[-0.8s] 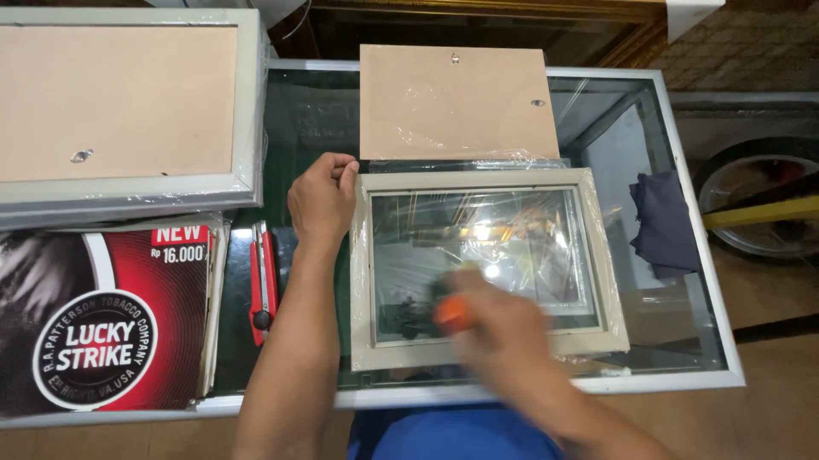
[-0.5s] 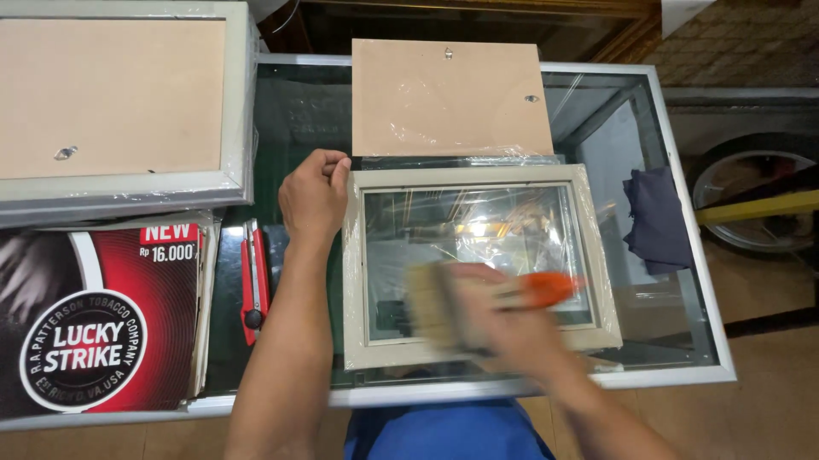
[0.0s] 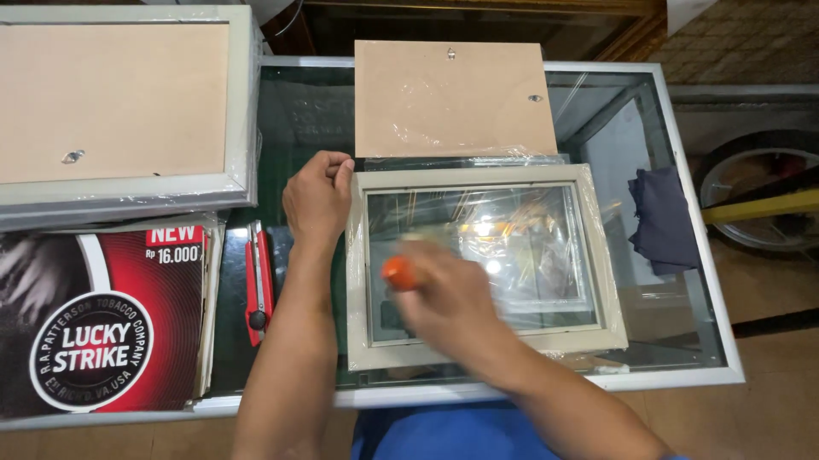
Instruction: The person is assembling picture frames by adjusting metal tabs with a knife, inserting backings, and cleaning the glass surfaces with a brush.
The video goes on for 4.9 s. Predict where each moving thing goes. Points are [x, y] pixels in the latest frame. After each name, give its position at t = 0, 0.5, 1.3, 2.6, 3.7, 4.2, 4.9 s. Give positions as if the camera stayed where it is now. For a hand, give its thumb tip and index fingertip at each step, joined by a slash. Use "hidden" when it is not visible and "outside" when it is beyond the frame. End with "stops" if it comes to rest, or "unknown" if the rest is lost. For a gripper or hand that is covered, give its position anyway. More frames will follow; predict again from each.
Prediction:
paintbrush with orange-tipped handle: [411, 258] [672, 241] [668, 205] [407, 232] [617, 319] [407, 261] [483, 296]
right hand: [404, 276]/[396, 266] [621, 240]/[624, 236] [632, 200]/[626, 194] [403, 234]/[386, 216] [589, 317]/[591, 324] [381, 265]/[383, 240] [458, 302]/[443, 267]

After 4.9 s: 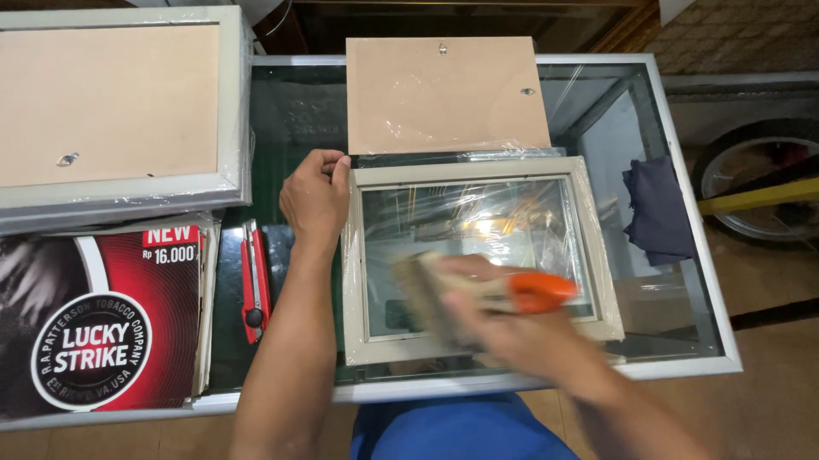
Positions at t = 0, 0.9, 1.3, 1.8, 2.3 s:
paintbrush with orange-tipped handle: [484, 293] [476, 288] [582, 204] [553, 127] [455, 108]
right hand: [458, 300]/[443, 264] [473, 294]/[458, 273] [547, 214]/[534, 209] [527, 162]/[528, 139] [442, 144]/[438, 124]

